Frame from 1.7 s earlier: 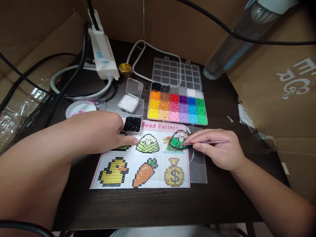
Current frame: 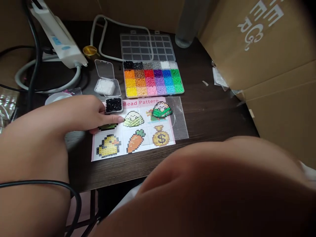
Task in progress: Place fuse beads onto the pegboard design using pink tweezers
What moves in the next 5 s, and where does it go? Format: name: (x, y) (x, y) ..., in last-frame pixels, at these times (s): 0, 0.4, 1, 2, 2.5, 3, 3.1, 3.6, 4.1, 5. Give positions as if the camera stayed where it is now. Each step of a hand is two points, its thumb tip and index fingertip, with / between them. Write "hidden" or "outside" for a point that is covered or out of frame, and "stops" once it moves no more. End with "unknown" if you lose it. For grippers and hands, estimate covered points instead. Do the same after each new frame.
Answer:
pink tweezers: hidden (144, 147) (199, 83) (192, 87) (194, 87) (192, 85) (193, 85) (192, 86) stops
left hand: (125, 119)/(103, 125) (126, 121)/(99, 128) (124, 124)/(96, 128) (123, 126)/(103, 131) (124, 125)/(104, 132) (127, 124)/(101, 131) (127, 125)/(100, 130) (126, 124)/(102, 132) (126, 125)/(98, 128) (123, 125)/(101, 131)

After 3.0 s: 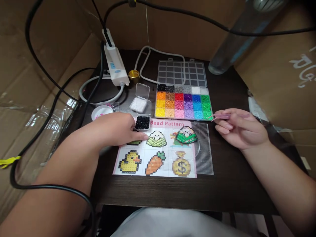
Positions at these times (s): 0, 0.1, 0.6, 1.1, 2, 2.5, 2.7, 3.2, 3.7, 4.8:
pink tweezers: (230, 117) (231, 116) (230, 118) (228, 118) (227, 119) (225, 120) (225, 120) (225, 120) (225, 120) (218, 137)
right hand: (221, 114)/(220, 114) (220, 115)/(220, 114) (223, 116)/(220, 114) (222, 116)/(219, 114) (223, 119)/(219, 115) (220, 121)/(217, 116) (219, 122)/(218, 118) (217, 120)/(216, 118) (213, 120)/(214, 118) (200, 138)/(200, 137)

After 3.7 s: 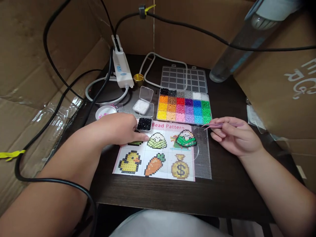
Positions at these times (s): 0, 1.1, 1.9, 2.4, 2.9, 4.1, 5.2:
pink tweezers: (224, 125) (217, 141) (216, 142) (219, 134) (226, 131) (227, 124) (227, 123)
right hand: (213, 125)/(214, 123) (199, 142)/(200, 141) (199, 141)/(198, 140) (208, 136)/(210, 130) (223, 134)/(224, 128) (218, 127)/(224, 121) (218, 124)/(225, 120)

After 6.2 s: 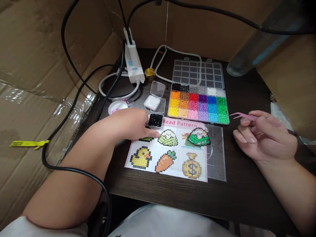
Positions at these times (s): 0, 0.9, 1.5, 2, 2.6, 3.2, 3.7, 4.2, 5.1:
right hand: (254, 120)/(253, 113) (240, 112)/(246, 109) (237, 110)/(241, 113) (237, 110)/(242, 112) (236, 110)/(240, 114) (234, 110)/(239, 113) (232, 115)/(237, 113) (231, 115)/(235, 113) (230, 116)/(232, 114)

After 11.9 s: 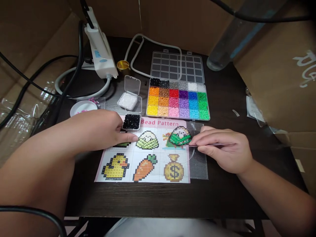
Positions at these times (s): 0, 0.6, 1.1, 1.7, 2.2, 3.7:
pink tweezers: (211, 145) (210, 142) (211, 140) (223, 145) (222, 144) (233, 141)
left hand: (138, 138)/(113, 140) (136, 137)/(113, 140) (138, 138)/(114, 140) (139, 140)/(117, 142) (139, 141)/(119, 141) (138, 140)/(113, 142)
right hand: (192, 146)/(192, 153) (193, 143)/(194, 148) (195, 142)/(196, 144) (208, 144)/(212, 153) (210, 143)/(211, 152) (221, 141)/(220, 140)

